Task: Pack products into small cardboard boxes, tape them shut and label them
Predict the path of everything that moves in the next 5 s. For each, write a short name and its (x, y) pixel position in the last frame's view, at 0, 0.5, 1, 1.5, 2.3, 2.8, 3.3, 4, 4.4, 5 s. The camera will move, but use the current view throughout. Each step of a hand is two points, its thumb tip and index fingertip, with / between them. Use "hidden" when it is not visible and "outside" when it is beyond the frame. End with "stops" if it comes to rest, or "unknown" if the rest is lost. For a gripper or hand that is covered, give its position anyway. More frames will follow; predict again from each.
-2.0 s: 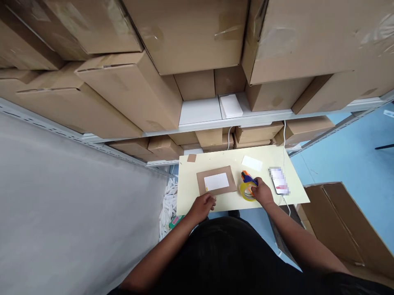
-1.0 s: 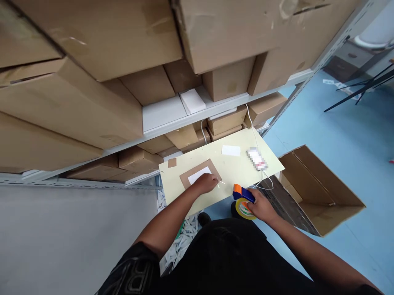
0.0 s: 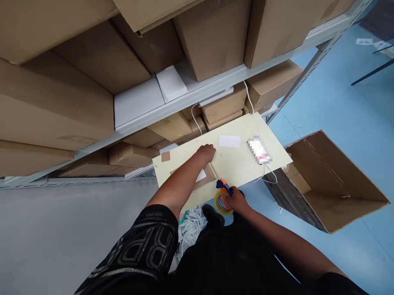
blue and orange tape dispenser with yellow roll: (224, 198) (220, 179) (219, 185) (218, 188) (226, 204) (213, 171) (226, 206) (224, 183) (214, 199) (231, 193)
small flat cardboard box: (198, 175) (192, 181) (192, 175) (194, 171) (194, 171) (191, 174) (193, 171) (185, 176) stops
left hand: (214, 161)/(214, 156) (186, 202)/(185, 176) (201, 195)/(186, 176) (204, 196)/(193, 178) (197, 184)/(180, 170) (196, 197)/(186, 175) (204, 189)/(188, 173) (199, 188)/(187, 170) stops
right hand: (227, 197)/(227, 192) (221, 179)/(222, 175) (225, 185)/(223, 180) (221, 189)/(220, 183) (230, 206)/(226, 198) (217, 171)/(216, 165) (229, 205)/(224, 196) (230, 182)/(226, 174) (215, 199)/(211, 191) (238, 191)/(236, 183)

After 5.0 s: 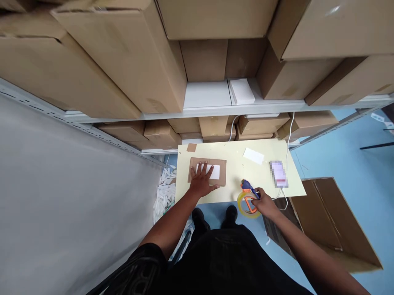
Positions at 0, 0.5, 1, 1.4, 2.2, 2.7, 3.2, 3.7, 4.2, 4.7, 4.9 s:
blue and orange tape dispenser with yellow roll: (249, 200) (238, 138) (204, 97) (204, 92) stops
small flat cardboard box: (207, 172) (207, 173) (207, 174) (207, 172) (221, 177) (220, 179) stops
right hand: (254, 201)/(253, 194) (244, 137)/(243, 135) (209, 98)/(215, 98) (227, 129)/(229, 132) (246, 173)/(240, 178) (242, 172)/(237, 173) (261, 200)/(256, 201) (265, 198)/(260, 199) (259, 193)/(256, 194) (258, 170)/(258, 163) (255, 166)/(255, 159)

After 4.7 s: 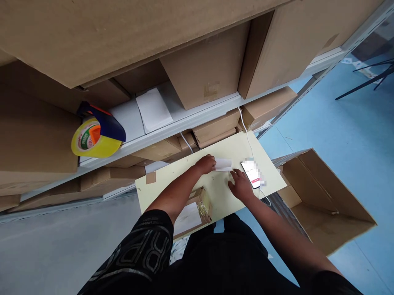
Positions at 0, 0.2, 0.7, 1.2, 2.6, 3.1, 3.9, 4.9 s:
white adhesive label with yellow corner: (223, 165) (222, 164) (204, 161) (201, 167) (150, 249) outside outside outside
left hand: (215, 170)/(213, 170) (212, 166)/(216, 164) (204, 159)/(201, 158) (193, 166)/(193, 168) outside outside outside outside
right hand: (230, 182)/(229, 172) (227, 176)/(226, 166) (212, 170)/(212, 159) (208, 173)/(212, 159) outside/(145, 290) outside unknown

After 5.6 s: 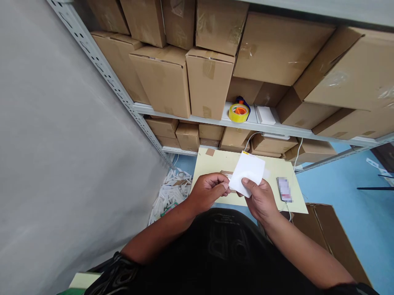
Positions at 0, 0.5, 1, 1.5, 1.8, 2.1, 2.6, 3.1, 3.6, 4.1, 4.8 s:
white adhesive label with yellow corner: (247, 174) (242, 175) (239, 174) (230, 171) (223, 176) (218, 174) (218, 178) (223, 176) (222, 184) (226, 179) (233, 177)
white label backing paper: hidden hidden hidden hidden hidden hidden hidden hidden (211, 185) (163, 190) hidden
left hand: (229, 185)/(229, 188) (228, 184)/(227, 187) (226, 181)/(226, 184) (225, 178)/(222, 182) (221, 177)/(220, 179) (224, 177)/(223, 181) (202, 185)/(202, 187) (175, 188)/(176, 188) (214, 189)/(216, 189) (165, 195)/(161, 190) (228, 186)/(227, 184)
right hand: (243, 178)/(243, 179) (239, 177)/(238, 179) (237, 174)/(235, 176) (229, 172)/(226, 175) (230, 174)/(234, 167) (224, 178)/(223, 179) (233, 172)/(231, 177) (233, 172)/(232, 176) (232, 176)/(233, 181) (233, 173)/(233, 178) (236, 175)/(237, 178)

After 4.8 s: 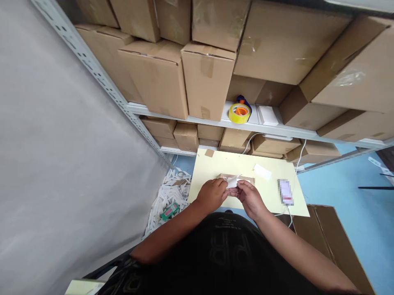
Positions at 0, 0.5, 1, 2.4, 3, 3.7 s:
small flat cardboard box: (236, 185) (236, 185) (236, 186) (231, 186) (246, 174) (322, 203)
white adhesive label with yellow corner: (233, 183) (249, 181) (242, 185) (235, 186) (252, 175) (345, 211)
left hand: (228, 192)/(227, 190) (239, 184)/(235, 183) (232, 183)/(231, 189) (221, 186)/(219, 178) (233, 169)/(232, 162) (328, 198)/(318, 188)
right hand: (237, 182)/(237, 184) (259, 185)/(258, 190) (253, 185)/(256, 194) (251, 187)/(249, 188) (269, 185)/(264, 186) (373, 231)/(354, 225)

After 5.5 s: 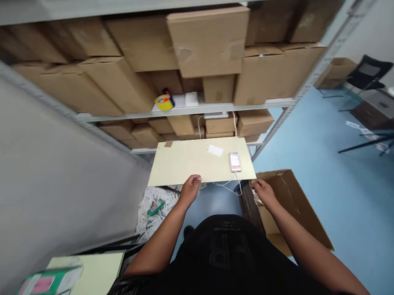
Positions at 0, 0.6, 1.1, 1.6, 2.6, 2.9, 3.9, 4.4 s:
green and white product carton: hidden outside outside outside outside outside (56, 254) (141, 164)
left hand: (200, 178)/(201, 178) (116, 225)/(123, 222) (83, 249)/(89, 245) outside outside outside (75, 277)/(97, 256) (145, 188)/(146, 186)

